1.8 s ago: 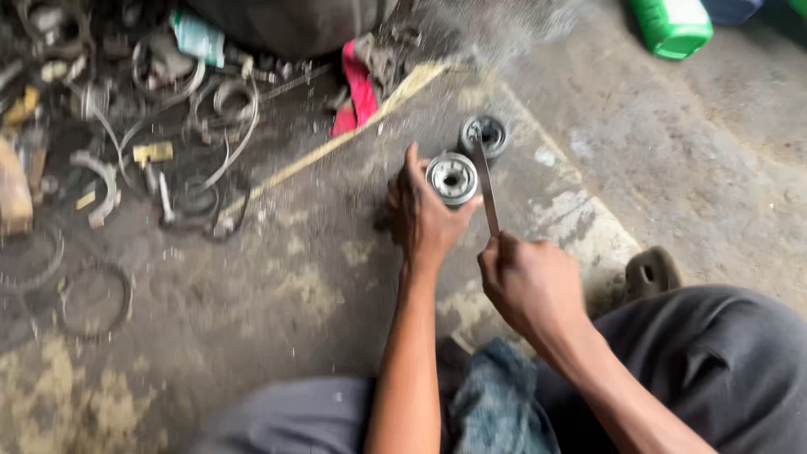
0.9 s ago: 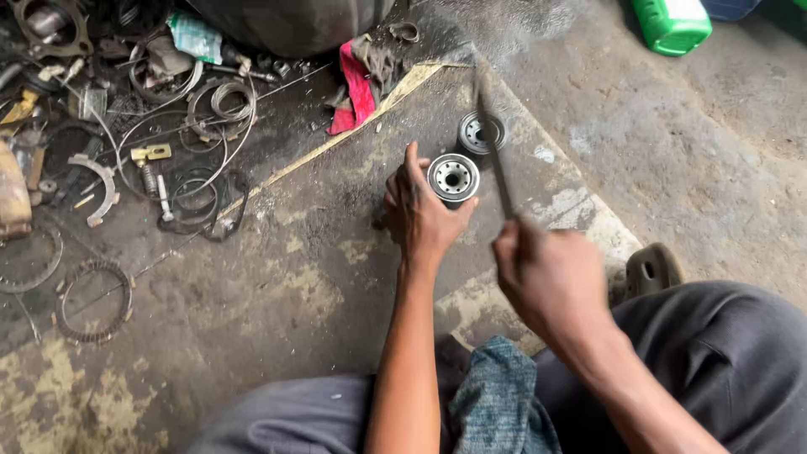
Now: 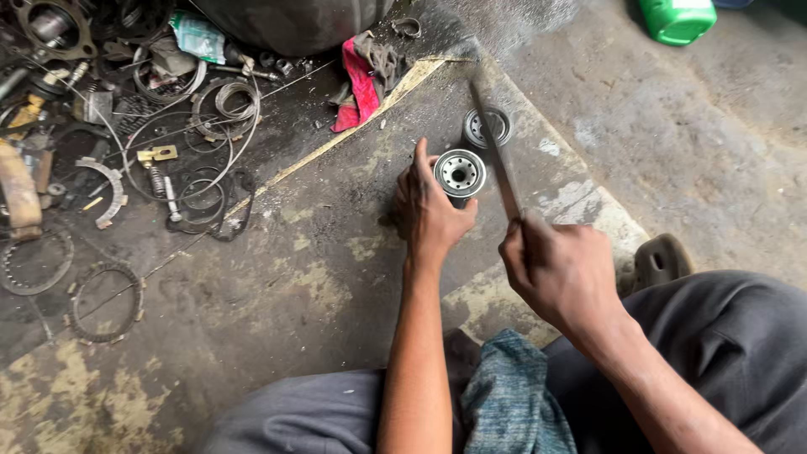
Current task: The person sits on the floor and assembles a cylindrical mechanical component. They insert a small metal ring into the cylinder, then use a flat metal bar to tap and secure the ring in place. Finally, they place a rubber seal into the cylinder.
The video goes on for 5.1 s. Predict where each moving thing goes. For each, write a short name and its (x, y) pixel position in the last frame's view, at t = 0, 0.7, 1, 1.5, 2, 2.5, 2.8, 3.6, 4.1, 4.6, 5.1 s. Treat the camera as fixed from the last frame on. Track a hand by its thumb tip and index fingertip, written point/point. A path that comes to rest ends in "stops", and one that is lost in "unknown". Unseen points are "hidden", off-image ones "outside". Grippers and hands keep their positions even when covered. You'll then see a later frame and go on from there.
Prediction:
silver-topped oil filter: (459, 174) (462, 170) (465, 173) (474, 185) (467, 187) (474, 179) (472, 175) (478, 181) (476, 181) (470, 186) (440, 168)
flat metal saw blade: (494, 151) (514, 209) (496, 240) stops
left hand: (472, 202)/(418, 139) (483, 195)/(476, 152) (486, 195)/(475, 153) (462, 198)/(472, 147) (477, 194)/(489, 151) (462, 187)/(475, 147) (471, 199)/(448, 145) (486, 209)/(457, 153) (487, 213)/(452, 153) (479, 209)/(451, 153) (462, 178)/(418, 147)
right hand: (510, 236)/(521, 251) (520, 251)/(540, 264) (534, 194)/(542, 202) (495, 188)/(490, 186) (490, 182)/(482, 186) (493, 172)/(489, 183) (493, 167)/(497, 175) (495, 164)/(514, 183) (490, 162)/(510, 183) (468, 163)/(496, 192) (465, 138)/(476, 164)

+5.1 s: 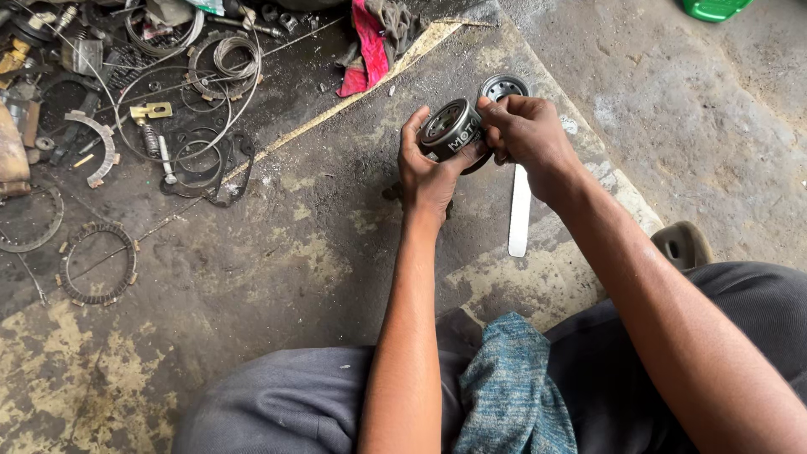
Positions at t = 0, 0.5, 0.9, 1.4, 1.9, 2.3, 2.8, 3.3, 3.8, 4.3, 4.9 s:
black oil filter: (503, 91) (503, 91) (503, 91) (508, 103) (494, 105) (482, 101) stops
black rubber seal ring: hidden hidden hidden hidden hidden hidden hidden hidden (454, 133) (466, 89) (462, 102)
left hand: (476, 144)/(429, 109) (476, 155)/(419, 107) (469, 161)/(420, 103) (468, 158)/(429, 96) (471, 157)/(425, 105) (459, 156)/(425, 109) (456, 151)/(426, 106) (451, 158)/(427, 104) (457, 159)/(430, 110) (460, 155)/(419, 113) (433, 114)/(430, 111)
right hand: (482, 99)/(492, 129) (549, 92)/(543, 102) (508, 114)/(546, 56) (491, 144)/(513, 78) (476, 149)/(497, 86) (465, 146)/(463, 134) (458, 151)/(457, 142) (462, 149)/(450, 123) (461, 127)/(462, 118) (495, 83)/(492, 83) (488, 97)/(481, 101)

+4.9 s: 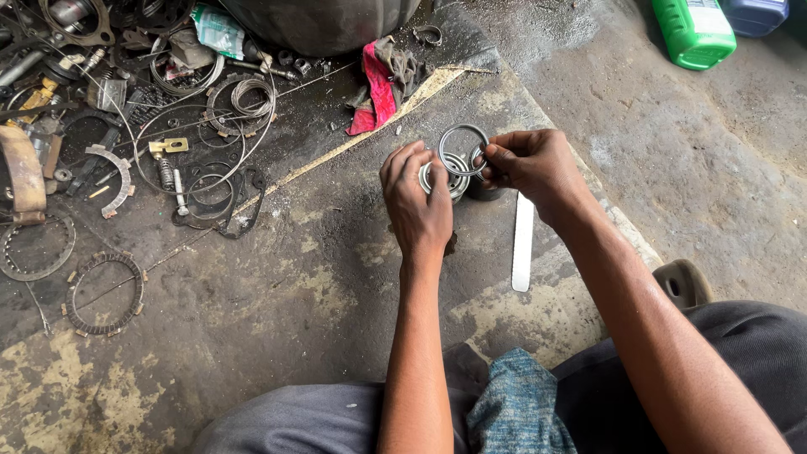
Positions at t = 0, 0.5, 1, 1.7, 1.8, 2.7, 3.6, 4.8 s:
black rubber seal ring: (464, 150) (450, 161) (443, 148) (437, 162) (436, 167) (441, 175) stops
left hand: (436, 161)/(434, 157) (428, 158)/(427, 169) (427, 151)/(425, 153) (419, 163)/(416, 168) (419, 169)/(414, 176) (424, 176)/(419, 173) (423, 177)/(420, 172) (421, 176)/(419, 165)
right hand: (488, 147)/(482, 150) (477, 151)/(471, 158) (553, 138)/(547, 124) (526, 140)/(525, 133) (523, 141)/(521, 136) (466, 179)/(466, 165) (461, 177)/(459, 160) (460, 180)/(468, 170)

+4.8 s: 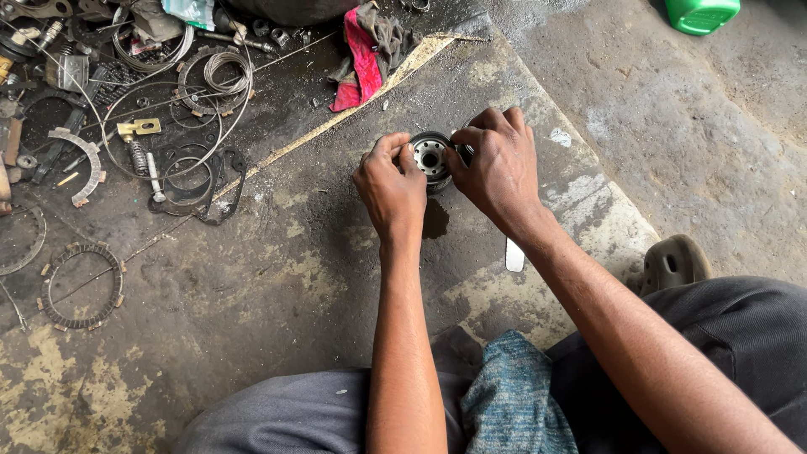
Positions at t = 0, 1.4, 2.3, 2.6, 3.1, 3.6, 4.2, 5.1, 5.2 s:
silver-topped oil filter: (430, 161) (430, 161) (430, 161) (430, 161) (443, 154) (437, 159) (429, 153) (450, 134) (447, 129)
black rubber seal ring: (430, 154) (428, 140) (429, 147) (433, 154) (436, 152) (431, 158) (418, 154) (442, 140) (440, 135)
left hand: (406, 149)/(404, 137) (411, 144)/(398, 133) (412, 138)/(405, 133) (411, 141)/(407, 139) (418, 135)/(418, 134) (405, 139)/(423, 142) (383, 127)/(404, 132) (438, 110)/(415, 107) (432, 113)/(414, 104)
right hand: (448, 153)/(457, 142) (454, 153)/(446, 145) (450, 148)/(440, 130) (455, 150)/(443, 135) (448, 156)/(438, 129) (433, 159)/(434, 136) (425, 145)/(420, 128) (458, 107)/(441, 104) (458, 103)/(438, 101)

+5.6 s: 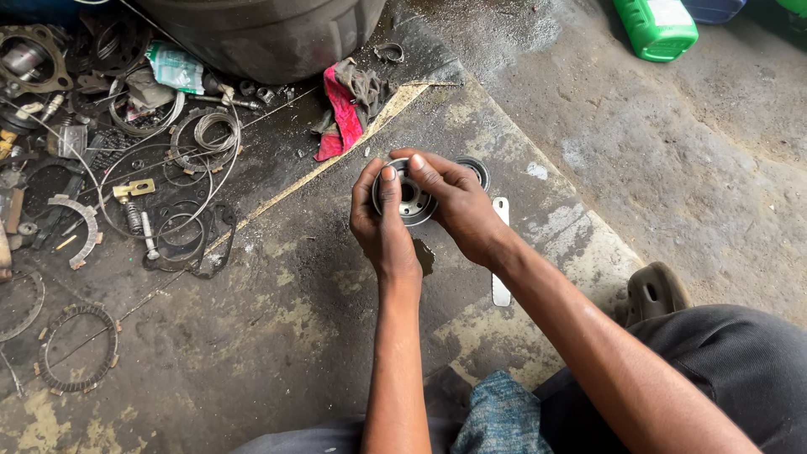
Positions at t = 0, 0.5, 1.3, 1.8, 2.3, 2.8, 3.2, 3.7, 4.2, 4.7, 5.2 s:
silver-topped oil filter: (406, 192) (400, 195) (398, 199) (395, 202) (392, 197) (399, 202) (385, 202) (395, 202) (380, 205) (390, 202) (381, 201)
black rubber seal ring: (405, 190) (398, 194) (397, 197) (393, 200) (391, 195) (398, 200) (384, 201) (394, 201) (379, 204) (389, 201) (382, 199)
left hand: (386, 173)/(381, 160) (377, 174)/(384, 165) (378, 168)/(379, 156) (384, 174)/(382, 171) (366, 175)/(367, 178) (395, 170)/(393, 168) (362, 176)/(370, 169) (381, 171)/(382, 160) (349, 182)/(361, 176) (381, 169)/(383, 159) (389, 178)/(377, 175)
right hand: (416, 160)/(390, 158) (405, 164)/(386, 164) (401, 167)/(387, 161) (406, 174)/(397, 171) (409, 167)/(393, 166) (409, 173)/(398, 173) (403, 178)/(396, 171) (402, 174)/(386, 168) (391, 192)/(377, 172) (398, 185)/(384, 158) (398, 184)/(388, 169)

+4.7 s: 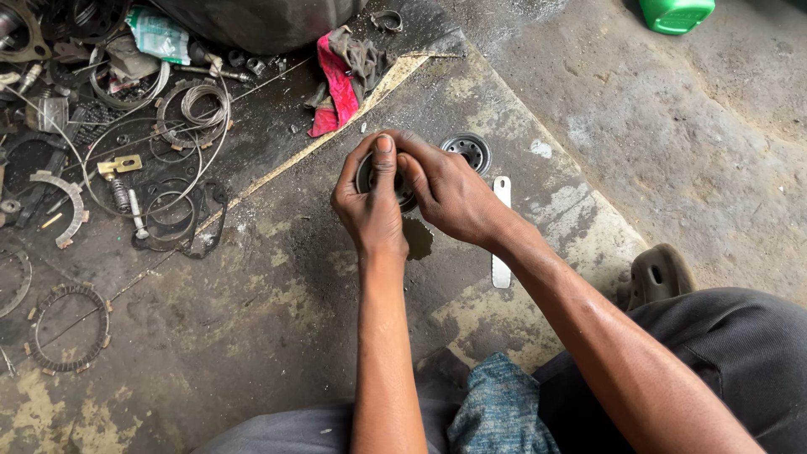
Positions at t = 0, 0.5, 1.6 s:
silver-topped oil filter: (391, 179) (383, 178) (355, 206)
black rubber seal ring: (390, 178) (383, 176) (353, 204)
left hand: (382, 143)/(383, 133) (390, 154)/(377, 150) (357, 171)/(348, 172)
right hand: (400, 160)/(385, 132) (400, 160)/(389, 145) (374, 184)/(364, 164)

